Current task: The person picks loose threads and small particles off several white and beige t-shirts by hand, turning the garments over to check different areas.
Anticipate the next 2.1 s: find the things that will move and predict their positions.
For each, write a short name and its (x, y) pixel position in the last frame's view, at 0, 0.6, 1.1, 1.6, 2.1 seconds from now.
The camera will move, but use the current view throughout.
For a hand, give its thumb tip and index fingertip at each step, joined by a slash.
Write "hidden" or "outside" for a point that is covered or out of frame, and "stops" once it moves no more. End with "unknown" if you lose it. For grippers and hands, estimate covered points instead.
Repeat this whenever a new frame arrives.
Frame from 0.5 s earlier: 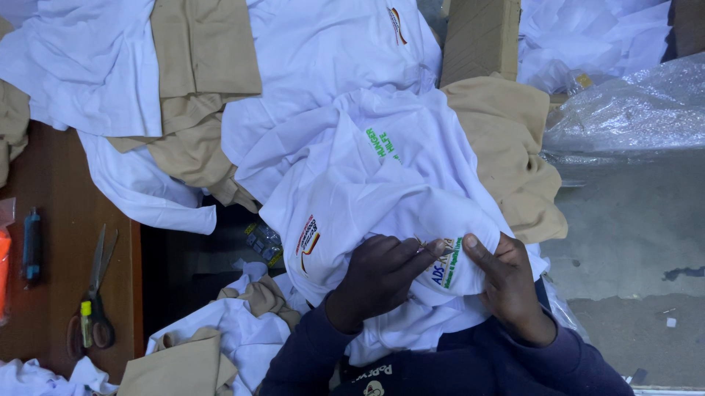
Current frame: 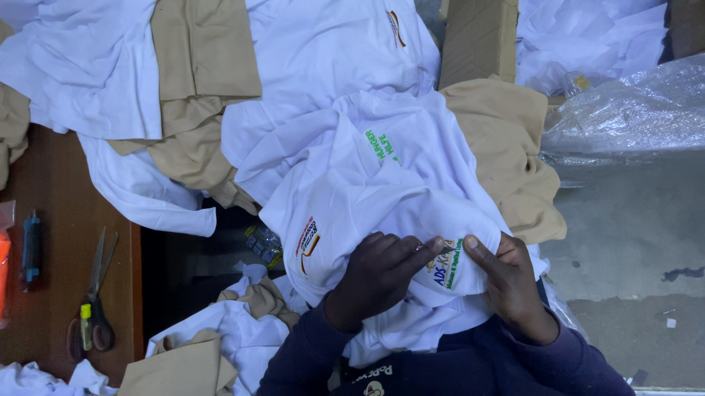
left hand: (413, 259)/(442, 241) (415, 279)/(427, 254) (427, 272)/(429, 250) (425, 268)/(435, 255) (422, 264)/(435, 253)
right hand: (461, 232)/(453, 247) (459, 227)/(449, 219) (442, 240)/(443, 218) (437, 237)/(445, 226) (440, 237)/(446, 224)

